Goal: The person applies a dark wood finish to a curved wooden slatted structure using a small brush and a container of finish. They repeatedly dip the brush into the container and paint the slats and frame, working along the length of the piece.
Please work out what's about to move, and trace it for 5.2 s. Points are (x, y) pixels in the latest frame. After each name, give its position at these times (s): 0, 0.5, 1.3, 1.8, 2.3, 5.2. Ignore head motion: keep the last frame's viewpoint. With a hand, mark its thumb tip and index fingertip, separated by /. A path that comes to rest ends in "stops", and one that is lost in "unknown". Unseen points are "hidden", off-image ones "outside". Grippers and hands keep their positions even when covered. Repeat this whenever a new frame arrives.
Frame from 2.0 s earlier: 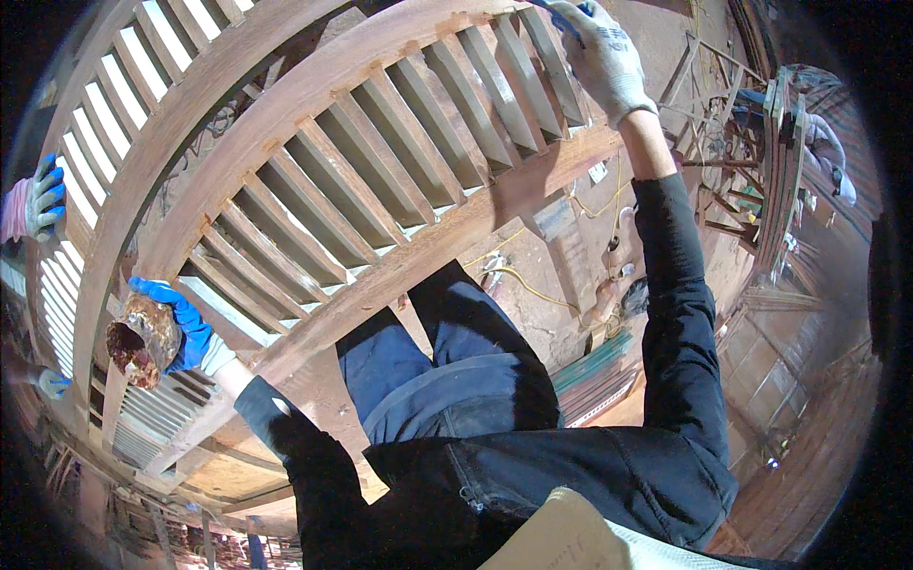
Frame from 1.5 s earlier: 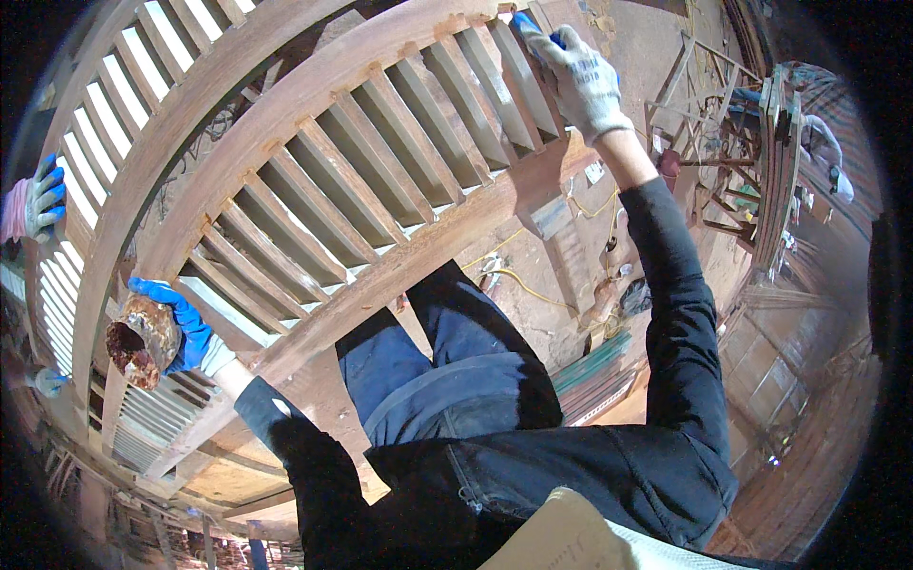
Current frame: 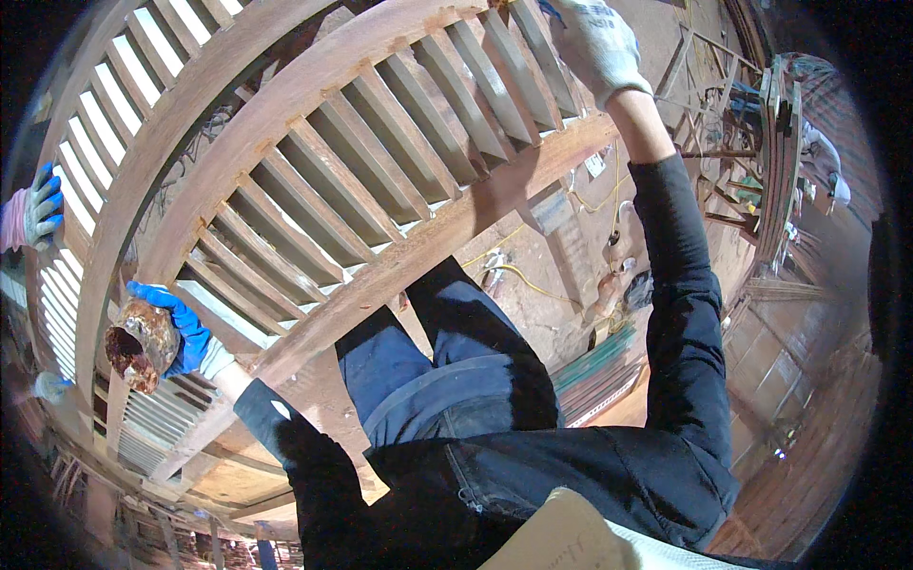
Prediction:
small flat applicator brush: (504, 4) (495, 3) (532, 3) (550, 22) (452, 245) (315, 305)
right hand: (556, 14)/outside (543, 24)/(523, 8) (577, 38)/(551, 14) (596, 51)/(576, 24) (481, 258)/(466, 236) (347, 330)/(331, 316)

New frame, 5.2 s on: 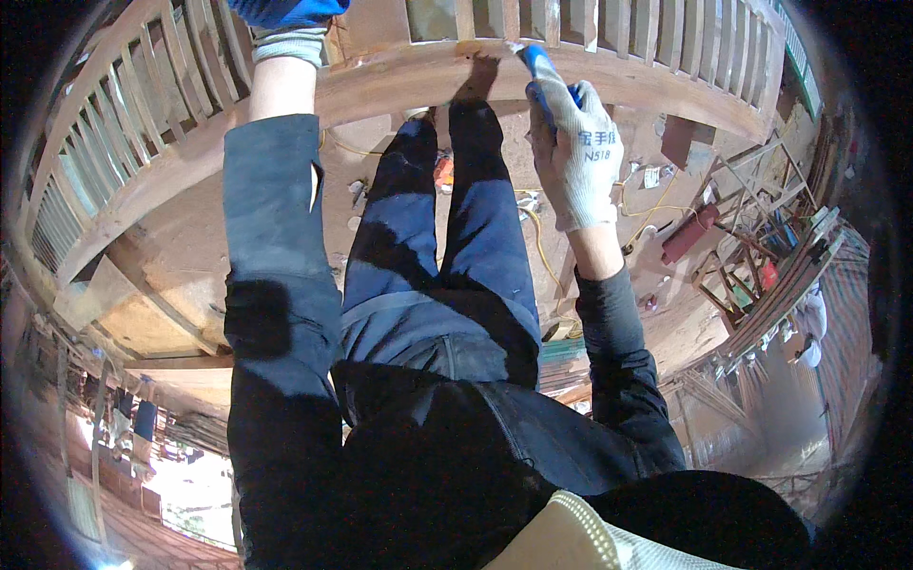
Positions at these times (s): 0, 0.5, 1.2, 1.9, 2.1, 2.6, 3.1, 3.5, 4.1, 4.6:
small flat applicator brush: (518, 50) (499, 67) (550, 59) (549, 58) (550, 65) (606, 58) (574, 63) (589, 58) (600, 59) (626, 82)
right hand: (528, 103)/(527, 74) (528, 110)/(522, 87) (564, 110)/(564, 82) (568, 107)/(567, 81) (570, 111)/(568, 90) (607, 107)/(605, 83) (589, 112)/(586, 83) (595, 104)/(597, 82) (604, 110)/(602, 71) (629, 125)/(618, 87)

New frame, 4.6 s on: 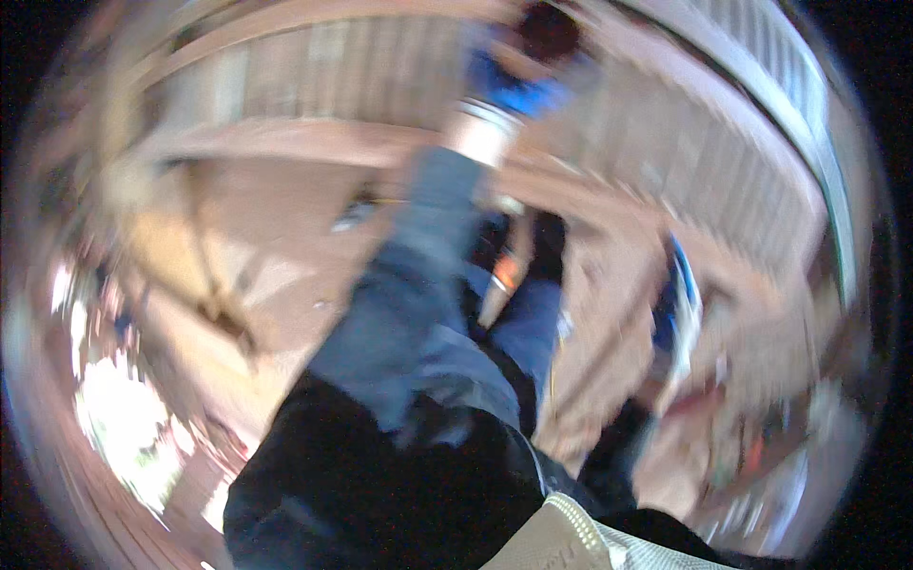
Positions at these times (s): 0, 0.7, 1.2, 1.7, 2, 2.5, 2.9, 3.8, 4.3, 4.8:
crusted brown container of wood finish: (536, 44) (564, 37) (540, 28) hidden hidden hidden hidden hidden hidden hidden
small flat applicator brush: (666, 232) (639, 187) (675, 222) (709, 249) (658, 221) (659, 209) (656, 210) (664, 208) (658, 231) (691, 228)
left hand: (466, 28)/(528, 14) (496, 13)/(555, 8) (461, 18)/(521, 8) unknown
right hand: (659, 265)/(659, 235) (630, 220)/(631, 186) (667, 266)/(668, 226) (709, 273)/(712, 251) (661, 253)/(670, 226) (653, 247)/(659, 230) (652, 249)/(661, 221) (658, 247)/(664, 227) (665, 253)/(668, 231) (686, 254)/(692, 233)

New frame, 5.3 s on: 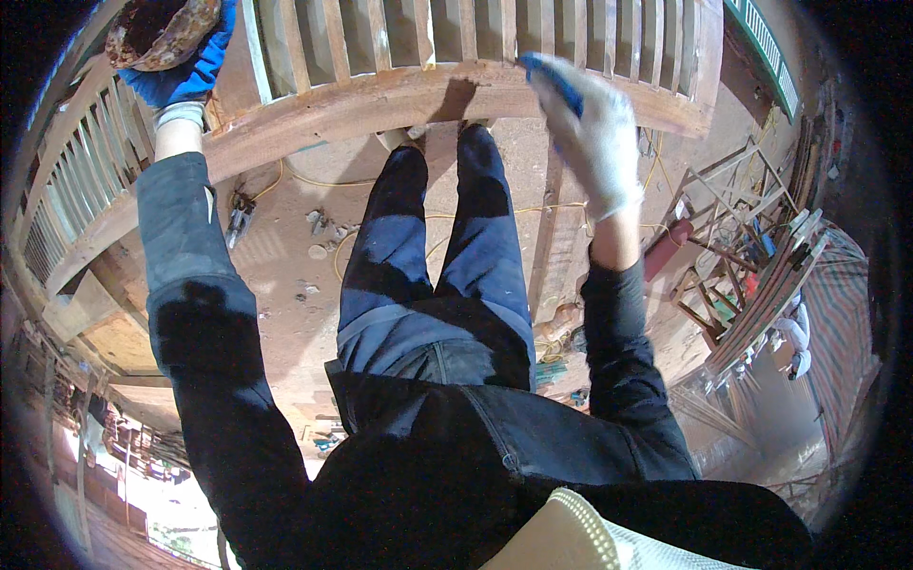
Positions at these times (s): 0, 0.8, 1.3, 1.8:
small flat applicator brush: (519, 63) (520, 50) (510, 66) (505, 82)
right hand: (530, 82)/(529, 64) (561, 40)/(549, 38) (530, 105)/(529, 84) (525, 114)/(526, 102)

